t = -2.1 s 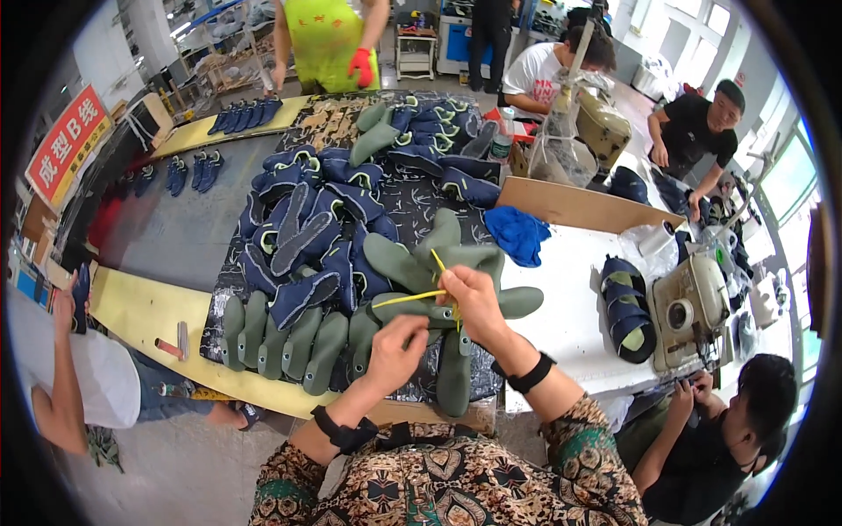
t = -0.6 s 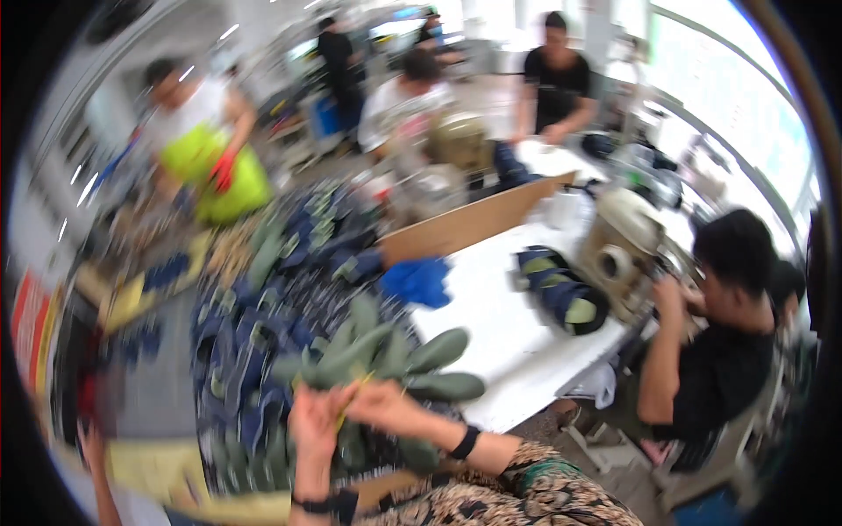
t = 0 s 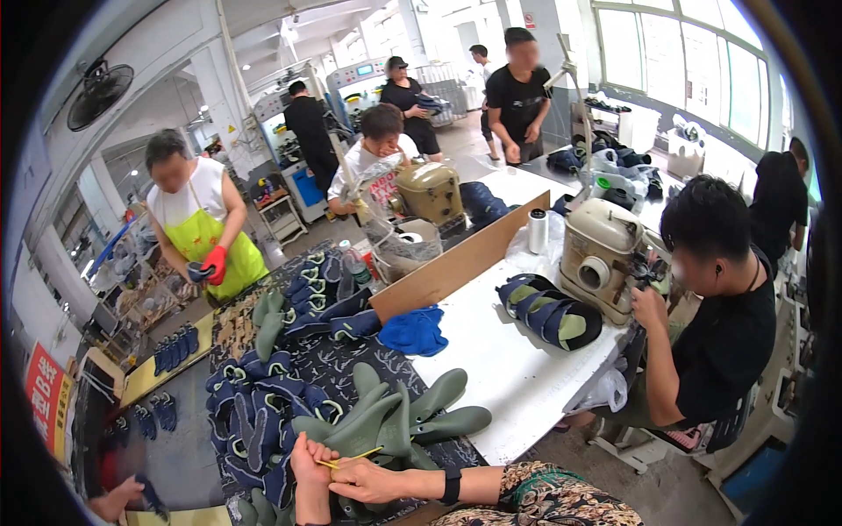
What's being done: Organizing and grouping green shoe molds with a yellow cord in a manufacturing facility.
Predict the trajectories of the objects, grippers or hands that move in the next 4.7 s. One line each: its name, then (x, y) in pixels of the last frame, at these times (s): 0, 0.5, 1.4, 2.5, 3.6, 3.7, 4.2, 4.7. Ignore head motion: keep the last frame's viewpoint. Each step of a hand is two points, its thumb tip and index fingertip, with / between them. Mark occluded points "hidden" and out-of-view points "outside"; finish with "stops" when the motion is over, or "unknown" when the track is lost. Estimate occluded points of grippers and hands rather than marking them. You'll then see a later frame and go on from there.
yellow cord: (339, 463) (340, 466) (315, 442) (334, 464) (361, 486) (368, 476) (342, 467) (312, 438)
left hand: (297, 431)/(307, 452) (266, 432)/(268, 437) (168, 440)/(181, 451) (244, 478)/(248, 476) (378, 499)/(390, 500) (364, 498)/(383, 506) (306, 449)/(331, 484) (255, 406)/(270, 423)
right hand: (332, 487)/(349, 485) (379, 505)/(395, 508) (411, 468)/(392, 444) (367, 455)/(371, 450) (368, 486)/(355, 477) (385, 464)/(376, 456) (401, 465)/(380, 454) (429, 437)/(424, 427)

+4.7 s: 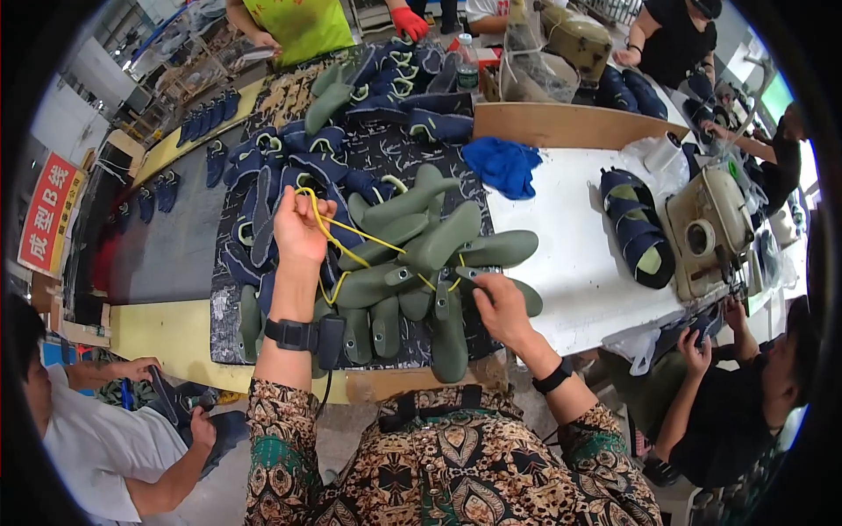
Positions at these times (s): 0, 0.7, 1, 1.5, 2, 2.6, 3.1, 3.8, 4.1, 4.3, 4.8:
yellow cord: (345, 243) (366, 267) (383, 244) (411, 208) (400, 224) (393, 253) (387, 264) (379, 241) (404, 241) (398, 240) (370, 229)
bunch of green shoe molds: (441, 263) (425, 254) (386, 263) (426, 262) (432, 247) stops
left hand: (286, 185)/(298, 211) (327, 314)/(331, 309) (359, 321)/(345, 294) (394, 280)/(382, 251) (396, 267)/(387, 238) (377, 258)/(376, 265) (370, 258)/(364, 262) (349, 223)/(347, 239) (402, 204)/(409, 204) (383, 199)/(398, 216) (381, 217)/(373, 216)
right hand: (479, 294)/(479, 279) (416, 248)/(429, 276) (334, 159)/(350, 184) (351, 246)/(368, 253) (373, 288)/(388, 292) (408, 309)/(420, 311) (412, 308)/(419, 307) (428, 282)/(435, 281) (419, 278)/(424, 278) (422, 286)/(428, 286) (409, 270)/(416, 252)

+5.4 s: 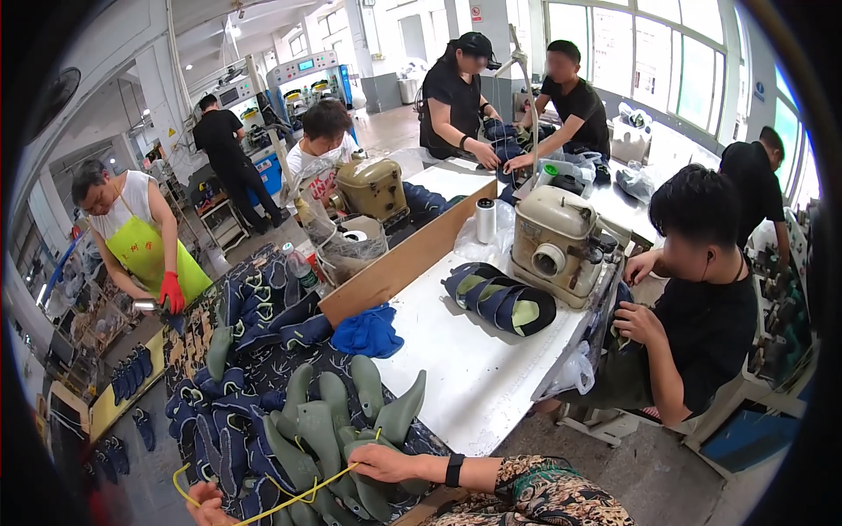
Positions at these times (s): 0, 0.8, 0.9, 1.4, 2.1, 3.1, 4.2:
yellow cord: (292, 497) (329, 498) (331, 500) (300, 450) (276, 432) (295, 484) (295, 447)
left hand: (209, 504)/(220, 499) (284, 519)/(293, 515) (288, 521)/(296, 517) (316, 520)/(281, 510) (341, 480)/(321, 462) (349, 463)/(348, 456) (252, 455)/(272, 480)
right hand: (350, 469)/(352, 466) (351, 466)/(358, 465) (352, 468)/(358, 466) (312, 397)/(327, 423) (244, 418)/(278, 438) (322, 490)/(326, 482) (382, 470)/(373, 463)

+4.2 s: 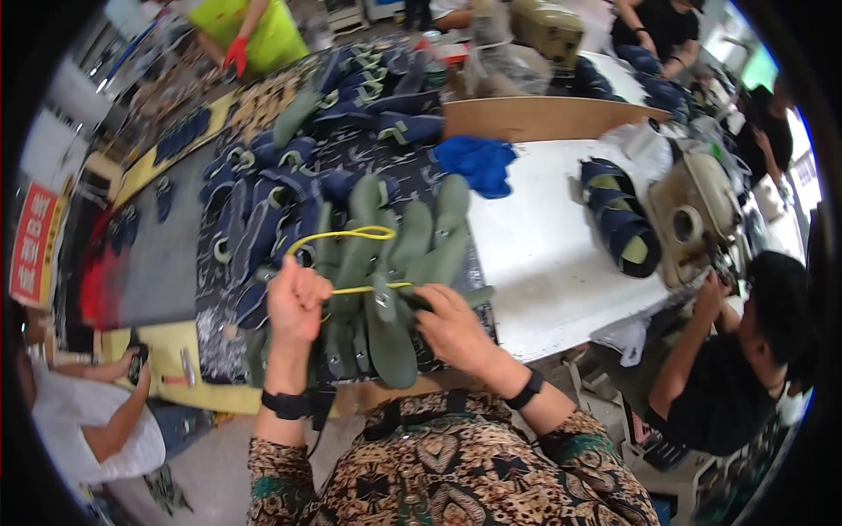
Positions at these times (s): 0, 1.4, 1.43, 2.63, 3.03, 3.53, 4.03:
yellow cord: (335, 256) (388, 270) (388, 270) (330, 254) (346, 274) (316, 245) (321, 227)
bunch of green shoe molds: (395, 270) (404, 273) (404, 272) (320, 269) (329, 277) (294, 295) (305, 306)
left hand: (283, 253)/(293, 292) (411, 348)/(398, 323) (410, 348)/(398, 323) (356, 366)/(355, 359) (338, 370)/(339, 366) (313, 360)/(314, 355) (302, 345)/(305, 342)
right hand: (423, 327)/(418, 314) (415, 280)/(430, 277) (409, 284)/(430, 281) (343, 179)/(340, 182) (329, 203)/(342, 219) (258, 137)/(267, 150) (296, 120)/(316, 130)

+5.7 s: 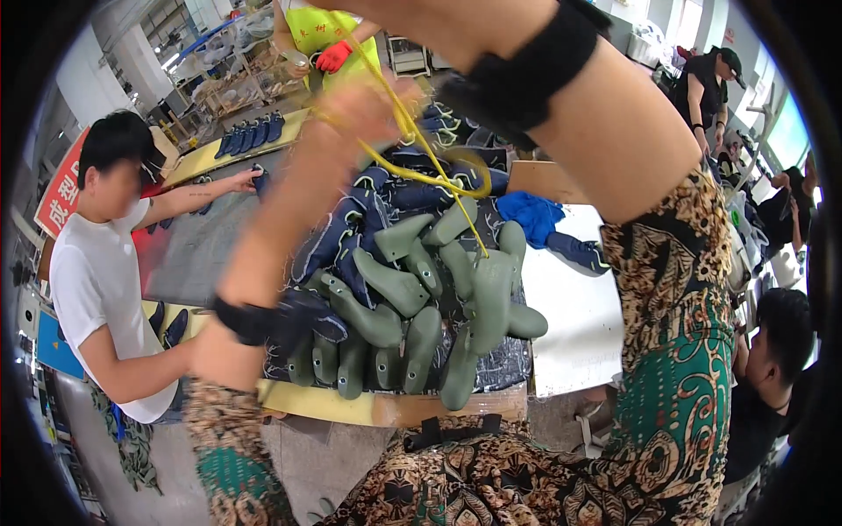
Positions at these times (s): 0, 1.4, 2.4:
yellow cord: (414, 151) (334, 389) (514, 513)
bunch of green shoe molds: (454, 289) (476, 285) (476, 285)
left hand: (362, 98)/(401, 87) (312, 355)/(325, 370) (485, 486)/(493, 460)
right hand: outside (443, 367)/(448, 368) outside

